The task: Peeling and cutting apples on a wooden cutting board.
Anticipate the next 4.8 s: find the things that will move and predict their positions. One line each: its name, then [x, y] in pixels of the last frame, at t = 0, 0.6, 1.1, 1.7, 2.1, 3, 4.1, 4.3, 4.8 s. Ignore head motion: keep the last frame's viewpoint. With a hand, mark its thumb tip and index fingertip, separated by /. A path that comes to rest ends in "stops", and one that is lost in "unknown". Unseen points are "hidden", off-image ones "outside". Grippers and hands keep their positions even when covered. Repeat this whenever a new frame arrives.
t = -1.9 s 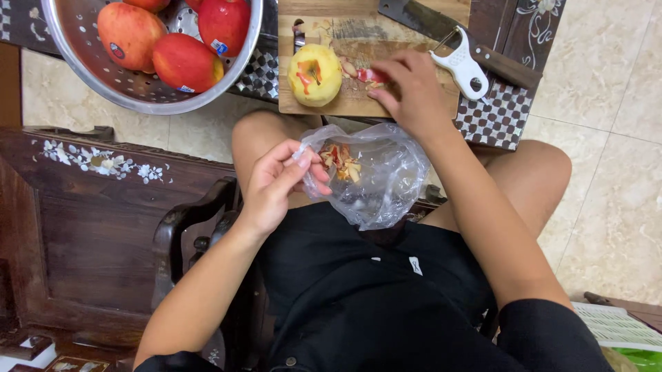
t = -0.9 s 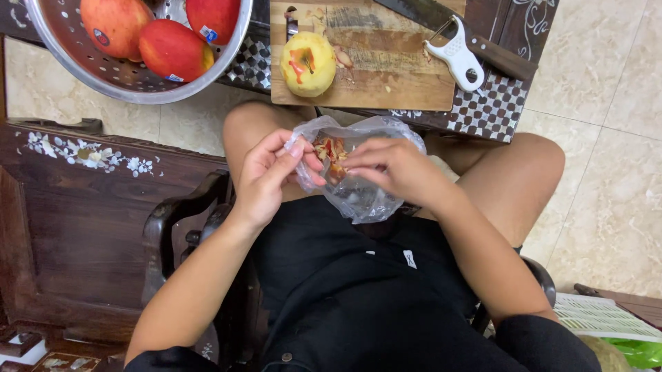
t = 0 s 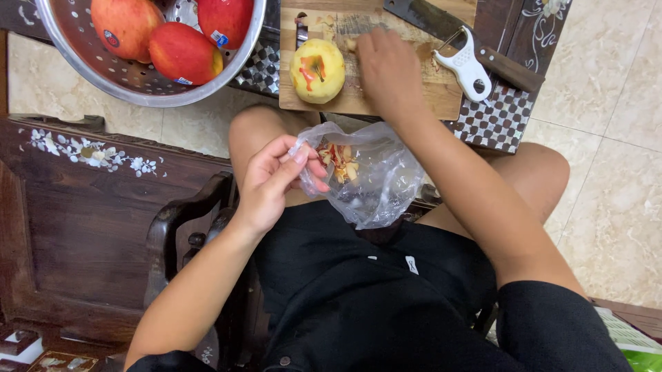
clear plastic bag: [364, 174] [352, 163] [360, 136] [358, 140] [351, 157] [347, 188] [512, 32] outside outside
wooden-handled knife: [463, 42] [463, 42] [463, 42] [463, 42] [463, 42] [463, 42] [463, 42] [463, 42] [444, 38]
peeled apple: [318, 71] [318, 71] [318, 71] [318, 71] [318, 71] [318, 71] [302, 76] [299, 74] [286, 91]
left hand: [299, 153]/[312, 157] [299, 152]/[312, 156] [297, 149]/[311, 154] [294, 148]/[307, 153] [290, 148]/[304, 153] [309, 164]/[322, 164] [328, 98]/[286, 47] [326, 93]/[285, 46] [256, 99]/[290, 66]
right hand: [365, 58]/[367, 50] [369, 169]/[353, 155] [335, 42]/outside [354, 33]/[359, 23] [347, 181]/[348, 163] [365, 215]/[378, 133] unknown

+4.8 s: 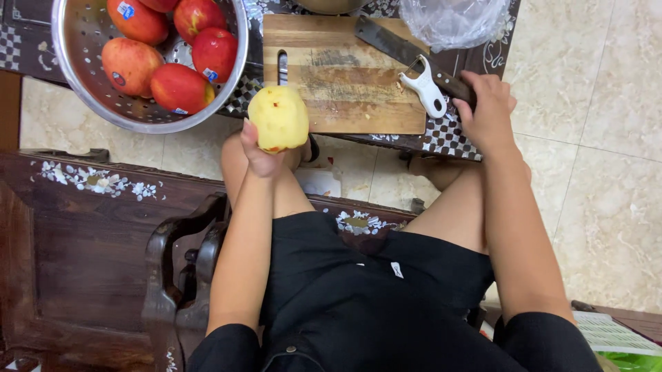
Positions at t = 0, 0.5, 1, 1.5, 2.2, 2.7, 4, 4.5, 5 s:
wooden-handled knife: [416, 63] [453, 70] [448, 120] [371, 133] [382, 125] [362, 107] [358, 107] [378, 111] [373, 110]
peeled apple: [278, 118] [270, 103] [256, 107] [305, 112] [341, 100] [347, 98] [342, 99] [320, 106] [325, 94]
left hand: [250, 126]/[280, 96] [239, 114]/[276, 88] [211, 113]/[281, 99] [317, 133]/[290, 93] [353, 121]/[332, 72] [356, 125]/[335, 76] [372, 110]/[350, 42] [329, 138]/[310, 79] [340, 126]/[305, 75]
right hand: [454, 105]/[461, 77] [503, 111]/[506, 93] [486, 179]/[469, 169] [402, 188]/[397, 179] [391, 176]/[387, 173] [377, 157]/[391, 154] [369, 147]/[381, 143] [388, 152]/[383, 156] [374, 154]/[374, 156]

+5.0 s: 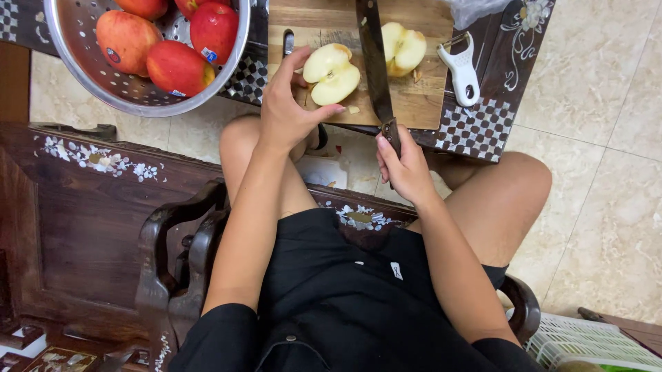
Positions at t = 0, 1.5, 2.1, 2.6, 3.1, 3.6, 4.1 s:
wooden-handled knife: [381, 93] [442, 67] [432, 76] [374, 84] [338, 89] [333, 85] [331, 82]
peeled apple: [331, 73] [379, 110] [368, 108] [331, 74] [321, 69] stops
left hand: [343, 109]/[309, 52] [347, 111]/[343, 123] [357, 141]/[344, 86] [312, 68]/[309, 43] [328, 106]/[289, 40] [325, 102]/[296, 44] [308, 78]/[290, 38]
right hand: [379, 141]/[379, 143] [385, 112]/[410, 93] [389, 110]/[385, 100] [366, 133]/[368, 139] [352, 144]/[363, 138] [347, 136]/[364, 137] [345, 135]/[363, 133]

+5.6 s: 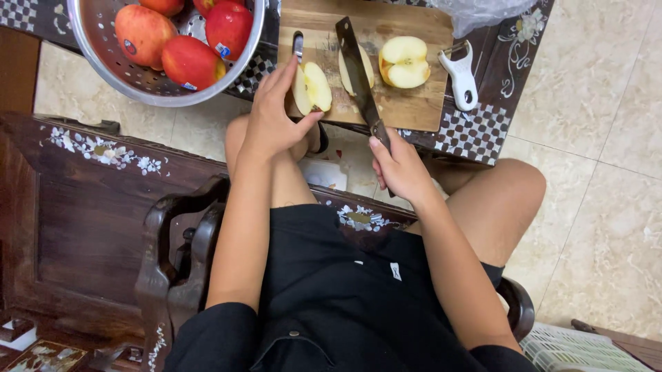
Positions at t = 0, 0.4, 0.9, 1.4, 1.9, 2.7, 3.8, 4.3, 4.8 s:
wooden-handled knife: [367, 103] [350, 87] [327, 81] [327, 80] [325, 85] [333, 84] [398, 65] [411, 56] [434, 43]
peeled apple: [311, 89] [318, 68] [316, 68] [316, 68] [317, 67] [317, 67] [318, 71] hidden hidden
left hand: [318, 116]/[294, 55] [332, 102]/[302, 42] [332, 104]/[299, 41] [332, 103]/[299, 40] [297, 96]/[286, 42] [337, 95]/[304, 37] [334, 83]/[329, 27] unknown
right hand: [372, 139]/[374, 148] [359, 136]/[366, 136] [342, 130]/[355, 125] [340, 128]/[355, 122] [337, 129]/[354, 123] [347, 128]/[359, 120] [409, 114]/[400, 116] [415, 114]/[431, 97] [428, 111]/[440, 94]

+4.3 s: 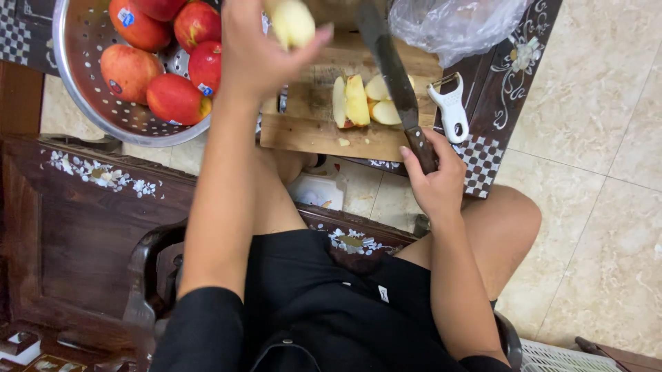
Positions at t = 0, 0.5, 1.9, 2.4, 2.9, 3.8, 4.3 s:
wooden-handled knife: [399, 88] [425, 73] [404, 80] [422, 78] [411, 103] [323, 133] [324, 129]
apple wedge: [341, 102] [341, 102] [341, 102] [341, 102] [342, 106] [325, 125] [332, 124]
right hand: [404, 149]/[421, 131] [419, 144]/[432, 126] [408, 146]/[421, 128] [418, 145]/[428, 128] [399, 161]/[394, 156] [322, 184]/[321, 187] [324, 183]/[320, 189]

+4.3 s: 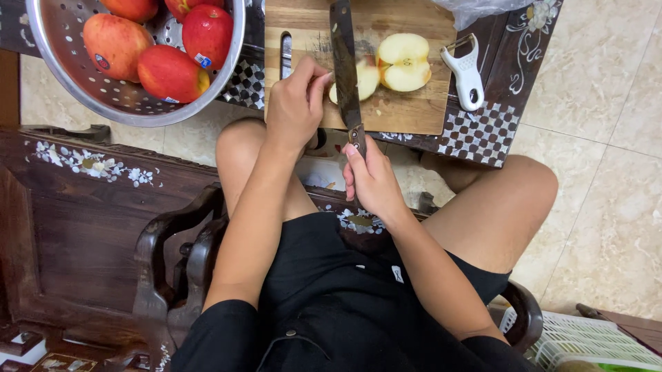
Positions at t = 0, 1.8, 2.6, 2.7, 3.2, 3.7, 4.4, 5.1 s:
wooden-handled knife: [349, 88] [478, 76] [352, 86] [350, 85] [349, 83] [349, 85] [351, 81] [352, 81]
apple wedge: [357, 83] [341, 95] [330, 84] [330, 83] stops
right hand: [350, 146]/[343, 154] [443, 139]/[433, 136] [369, 142]/[382, 140] stops

